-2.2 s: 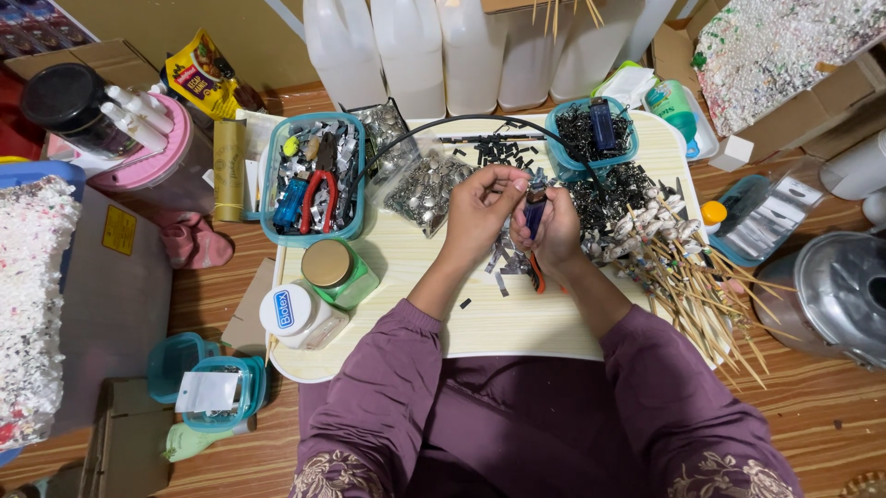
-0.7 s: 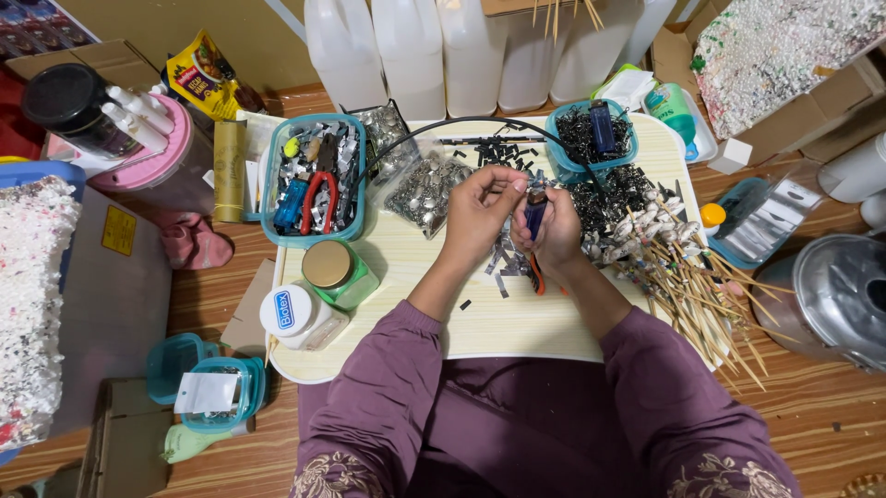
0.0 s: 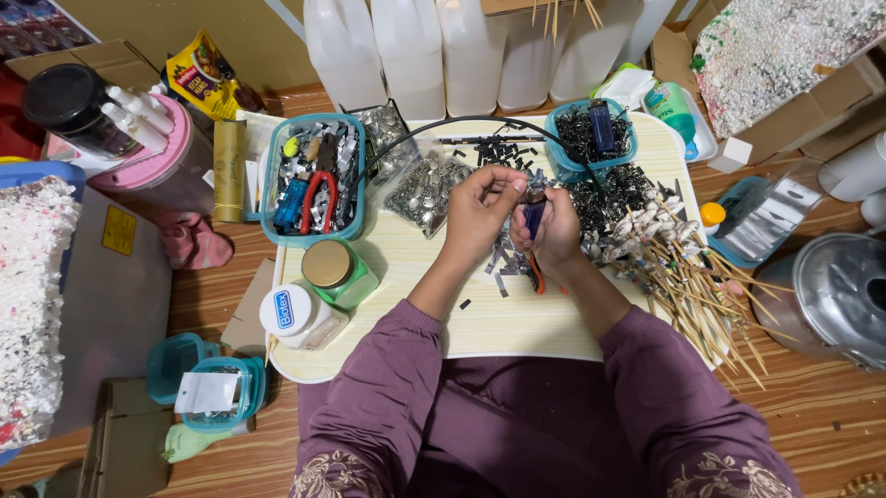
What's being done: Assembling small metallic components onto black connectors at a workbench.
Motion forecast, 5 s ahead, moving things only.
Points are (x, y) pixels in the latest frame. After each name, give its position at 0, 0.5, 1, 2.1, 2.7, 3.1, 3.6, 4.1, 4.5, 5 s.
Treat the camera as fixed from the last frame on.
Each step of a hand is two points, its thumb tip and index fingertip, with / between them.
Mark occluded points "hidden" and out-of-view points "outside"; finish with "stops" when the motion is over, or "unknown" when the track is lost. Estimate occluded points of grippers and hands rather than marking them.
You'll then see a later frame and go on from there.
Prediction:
blue lighter: (534, 213) (534, 213) (534, 212) (535, 212) (540, 188) (513, 211) (511, 228) stops
orange-handled scissors: (537, 271) (537, 271) (537, 271) (537, 271) (537, 271) (537, 271) (542, 235) (537, 232) (563, 171) (528, 215)
curved black cable: (496, 119) (496, 119) (496, 119) (496, 119) (496, 119) (496, 119) (496, 119) (496, 119) (499, 105) (494, 152)
left hand: (524, 182)/(527, 174) (524, 182)/(526, 174) (526, 183)/(529, 174) (523, 181)/(524, 173) (501, 169)/(505, 162) (496, 167)/(499, 159) (503, 169)/(504, 165) (499, 174)/(502, 168) (488, 168)/(491, 162) (484, 168)/(487, 163)
right hand: (545, 184)/(518, 221) (547, 183)/(519, 219) (547, 183)/(519, 219) (546, 183)/(521, 219) (536, 189)/(534, 179) (508, 214)/(512, 184) (528, 249)/(555, 257) (525, 244)/(550, 252) (551, 195)/(562, 201) (516, 229)/(529, 250)

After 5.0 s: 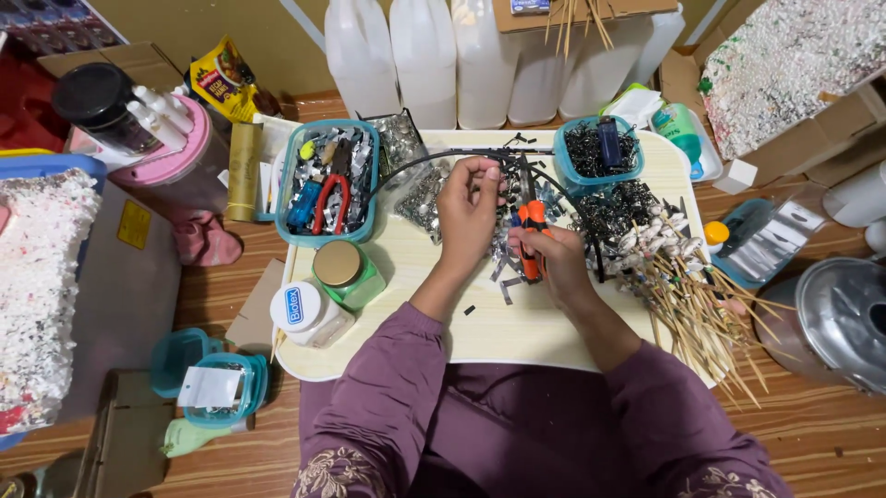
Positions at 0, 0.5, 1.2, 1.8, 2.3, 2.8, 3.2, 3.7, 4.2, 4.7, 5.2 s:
orange-handled scissors: (532, 216) (527, 228) (518, 222) (523, 222) (527, 221) (530, 220) (527, 222) (529, 220) (528, 222) (532, 220) (552, 217)
right hand: (519, 231)/(531, 251) (516, 253)/(514, 264) (517, 251)/(512, 251) (518, 239)/(522, 255) (515, 235)/(509, 249) (518, 231)/(512, 250) (515, 235)/(517, 256) (517, 233)/(511, 248) (518, 238)/(523, 258) (518, 234)/(515, 246) (539, 231)/(541, 257)

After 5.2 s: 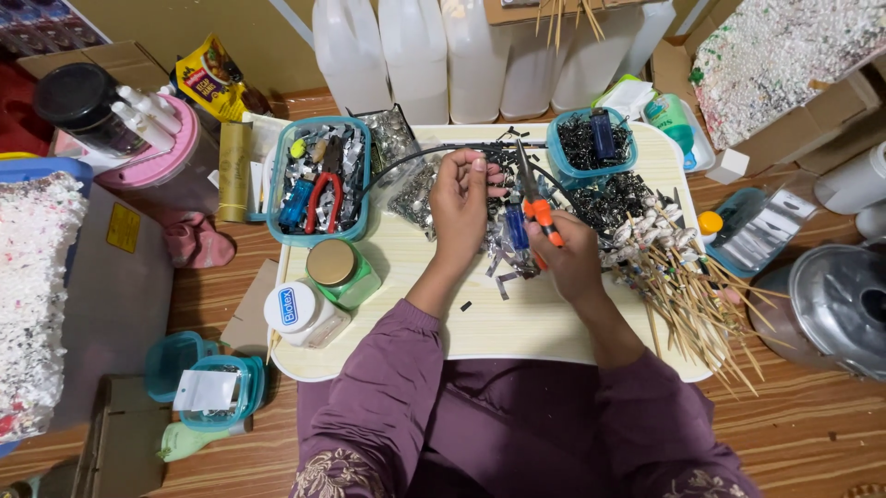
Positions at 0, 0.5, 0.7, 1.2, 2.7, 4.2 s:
orange-handled scissors: (536, 210) (546, 236) (527, 225) (526, 270) stops
left hand: (477, 163)/(481, 158) (491, 167)/(494, 162) (509, 177)/(511, 172) (529, 189)/(531, 184) (473, 175)/(479, 169) (474, 187)/(481, 183)
right hand: (529, 225)/(533, 251) (537, 247)/(550, 264) (521, 242)/(537, 236) (605, 197)/(608, 208) (497, 217)/(501, 215) (500, 209)/(495, 204)

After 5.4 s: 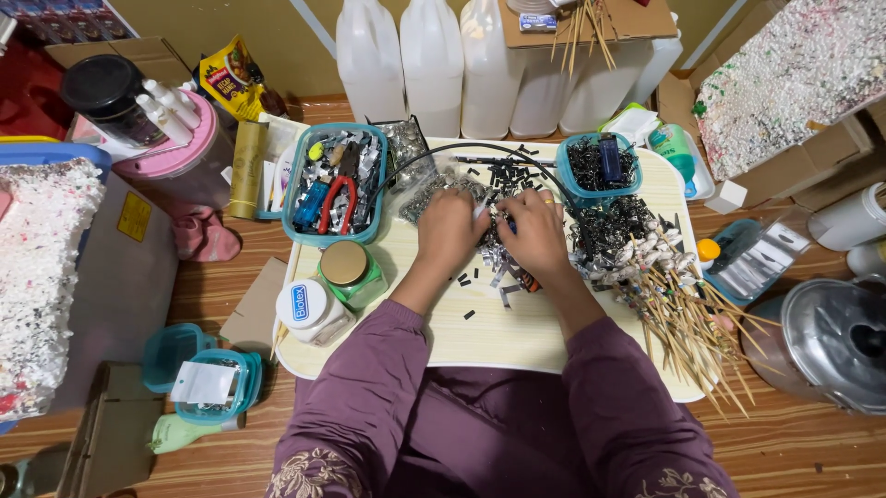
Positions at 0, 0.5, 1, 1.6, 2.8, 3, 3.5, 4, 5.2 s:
left hand: (487, 218)/(470, 215) (490, 204)/(479, 200) (487, 207)/(483, 196) (477, 202)/(481, 186) (497, 206)/(501, 199) (494, 202)/(500, 196) (494, 197)/(496, 193) (497, 199)/(496, 196) (487, 190)/(490, 188)
right hand: (499, 221)/(501, 213) (493, 223)/(490, 217) (493, 225)/(486, 217) (509, 211)/(498, 203) (510, 204)/(510, 215) (508, 209)/(514, 188) (511, 203)/(513, 183) (518, 200)/(522, 181) (511, 223)/(499, 216)

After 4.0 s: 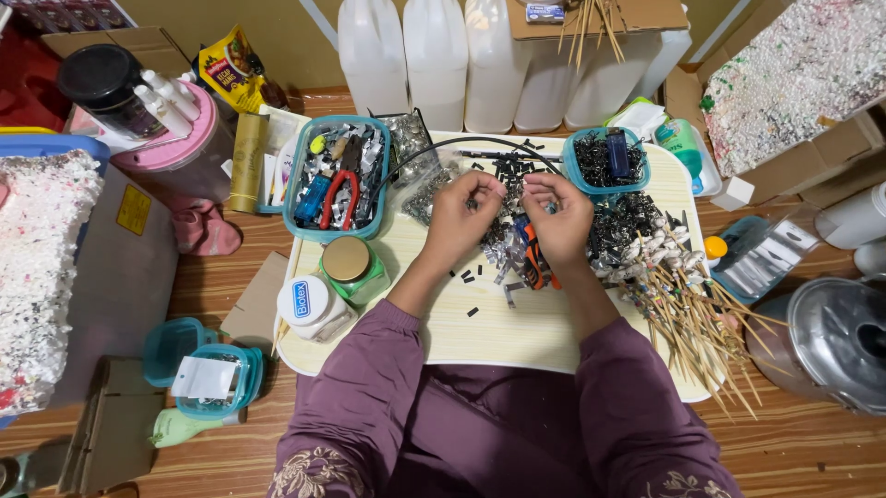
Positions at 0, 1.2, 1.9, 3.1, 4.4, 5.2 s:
orange-handled scissors: (533, 249) (533, 249) (538, 229) (553, 221) (568, 261) (568, 261)
right hand: (523, 194)/(527, 175) (515, 217)/(503, 210) (525, 245)/(549, 221) (545, 236)/(566, 213) (527, 226)/(527, 222) (533, 206)/(530, 201)

